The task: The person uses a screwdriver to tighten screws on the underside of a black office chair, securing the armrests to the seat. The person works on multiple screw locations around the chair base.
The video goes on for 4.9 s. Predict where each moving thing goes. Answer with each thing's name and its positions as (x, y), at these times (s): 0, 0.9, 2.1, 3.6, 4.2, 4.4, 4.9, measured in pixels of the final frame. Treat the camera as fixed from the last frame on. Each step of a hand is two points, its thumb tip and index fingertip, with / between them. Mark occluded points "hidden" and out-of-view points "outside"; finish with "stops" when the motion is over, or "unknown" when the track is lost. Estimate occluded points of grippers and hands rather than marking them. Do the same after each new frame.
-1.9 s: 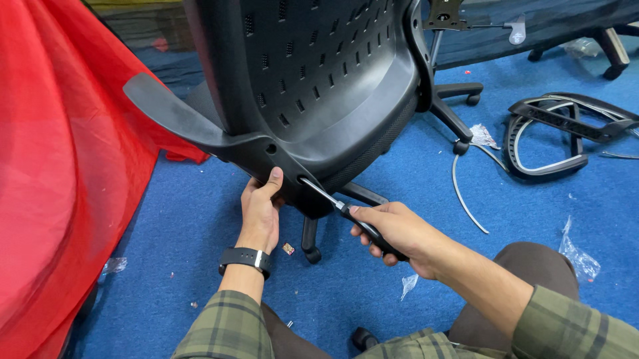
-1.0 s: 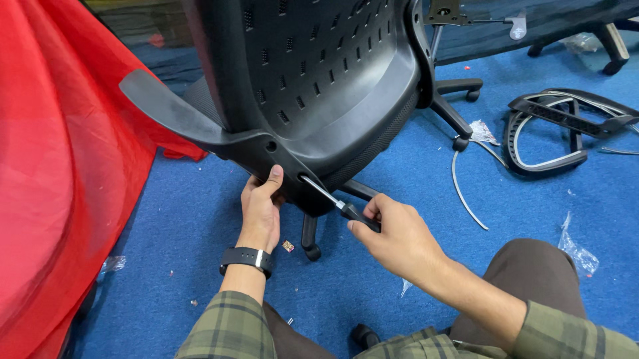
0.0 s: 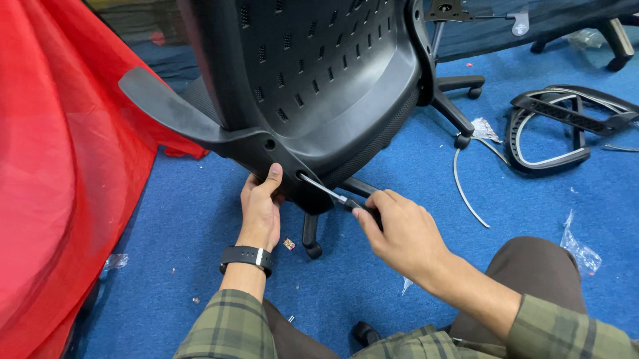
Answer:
right hand: (356, 212)/(367, 222) (355, 201)/(359, 233) (355, 198)/(357, 221) (349, 230)/(359, 230) (356, 220)/(369, 233) (356, 219)/(379, 220) (352, 231)/(368, 226)

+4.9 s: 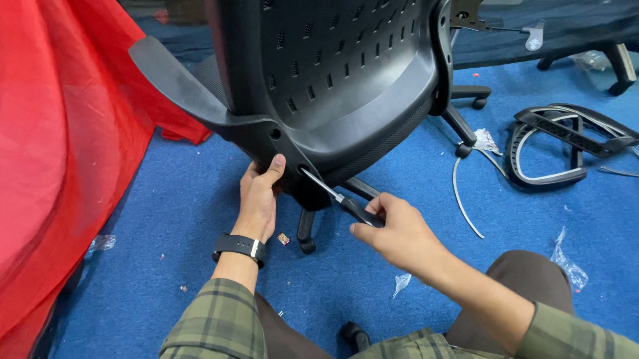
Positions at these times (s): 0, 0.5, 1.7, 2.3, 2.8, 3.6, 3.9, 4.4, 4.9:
right hand: (352, 227)/(368, 224) (349, 215)/(357, 228) (336, 205)/(345, 229) (347, 215)/(359, 218) (344, 189)/(343, 218) (339, 203)/(357, 222) (341, 193)/(342, 219) (348, 216)/(361, 219) (335, 204)/(344, 228)

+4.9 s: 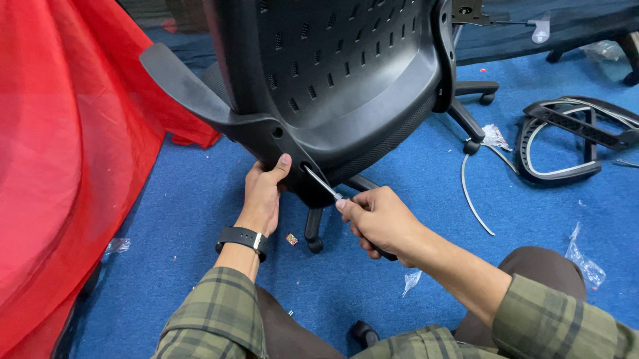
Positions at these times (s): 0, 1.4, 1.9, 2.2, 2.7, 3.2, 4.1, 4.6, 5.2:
black-handled screwdriver: (345, 205) (394, 186) (403, 182) (407, 175) (399, 172) (428, 154) (472, 120) (465, 113) (451, 110)
black office chair: (319, 87) (319, 90) (319, 89) (316, 88) (321, 83) (333, 85) (349, 84) (346, 85) (338, 88)
left hand: (287, 155)/(288, 151) (269, 164)/(268, 158) (245, 160)/(248, 156) (275, 168)/(241, 151) (279, 170)/(240, 147) (276, 173)/(240, 147) (265, 168)/(245, 155) (262, 169)/(242, 158) (263, 176)/(239, 167)
right hand: (336, 202)/(346, 226) (384, 188)/(390, 209) (392, 185)/(398, 205) (395, 178)/(404, 197) (390, 175)/(400, 195) (418, 158)/(421, 175) (454, 132)/(462, 132) (447, 128)/(461, 120) (438, 126)/(452, 111)

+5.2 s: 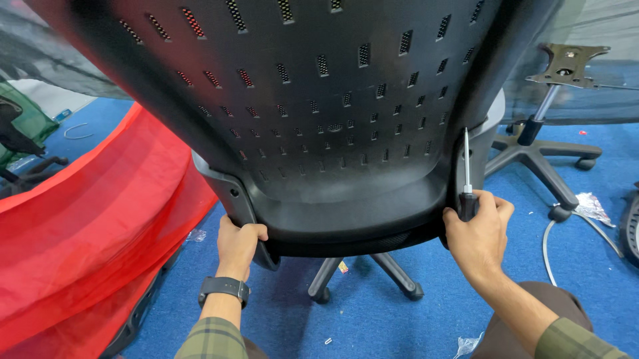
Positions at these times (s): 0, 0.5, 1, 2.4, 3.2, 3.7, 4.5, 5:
black-handled screwdriver: (467, 195) (462, 196) (471, 249) (478, 266) (493, 189) (498, 142) (492, 134) (490, 148)
black office chair: (344, 160) (340, 158) (333, 155) (337, 157) (333, 155) (335, 147) (339, 138) (340, 144)
left hand: (261, 232)/(246, 218) (362, 208)/(364, 191) (441, 191)/(438, 165) (464, 158)/(441, 151) (455, 154)/(442, 155) (455, 152)/(438, 152) (450, 150)/(430, 154) (434, 170)/(417, 169)
right hand: (449, 211)/(470, 196) (446, 212)/(455, 195) (460, 253)/(465, 256) (460, 262)/(463, 283) (472, 195)/(473, 195) (477, 139)/(480, 136) (458, 145)/(476, 128) (462, 161)/(473, 150)

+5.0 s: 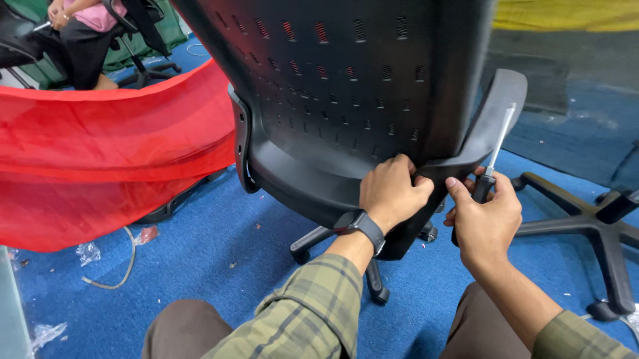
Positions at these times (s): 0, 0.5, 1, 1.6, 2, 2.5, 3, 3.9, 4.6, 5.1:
black-handled screwdriver: (486, 177) (498, 175) (505, 172) (484, 188) (482, 189) (484, 190) (477, 190) (477, 189) (459, 195) (457, 195)
black office chair: (344, 125) (362, 132) (372, 138) (386, 134) (392, 133) (394, 132) (389, 123) (396, 123) (392, 120) (380, 115)
left hand: (422, 179)/(410, 173) (418, 182)/(406, 178) (421, 185)/(408, 183) (412, 185)/(405, 178) (408, 185)/(402, 177) (405, 184)/(399, 177) (398, 177)/(394, 171) (394, 173)/(390, 165) (378, 170)/(377, 165) (378, 170)/(376, 165)
right hand: (451, 180)/(472, 175) (472, 168)/(480, 169) (477, 164)/(488, 169) (466, 167)/(470, 169) (465, 167)/(471, 174) (464, 167)/(476, 175) (455, 166)/(465, 174) (456, 166)/(466, 174) (440, 167)/(447, 176) (438, 163)/(443, 172)

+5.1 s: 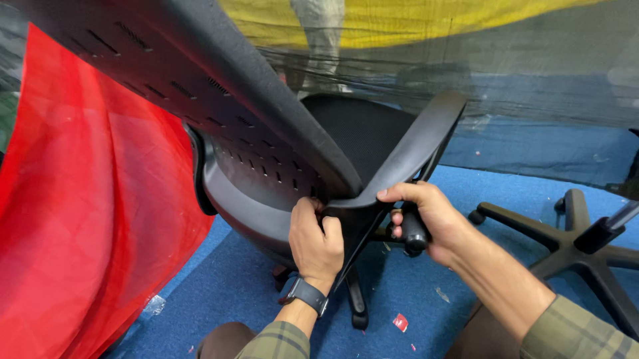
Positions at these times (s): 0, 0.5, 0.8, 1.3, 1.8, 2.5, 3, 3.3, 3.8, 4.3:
black-handled screwdriver: (411, 219) (413, 222) (411, 243) (405, 276) (366, 270) (367, 241) (411, 246) (408, 224) (352, 229) (387, 195)
black office chair: (310, 160) (304, 163) (305, 161) (298, 155) (290, 151) (297, 146) (285, 149) (295, 172) (280, 180) (298, 181)
left hand: (327, 216)/(322, 210) (331, 217)/(325, 207) (333, 213)/(328, 204) (331, 208)/(335, 192) (353, 204)/(352, 185) (368, 190)/(367, 171) (340, 203)/(340, 182) (297, 232)/(303, 215) (234, 235)/(242, 210) (262, 238)/(263, 221)
right hand: (383, 192)/(391, 199) (384, 186)/(390, 206) (392, 238)/(389, 244) (398, 291)/(400, 269) (356, 263)/(351, 286) (354, 235)/(358, 253) (384, 254)/(396, 265) (384, 233)/(389, 231) (342, 248)/(355, 173) (355, 211)/(420, 158)

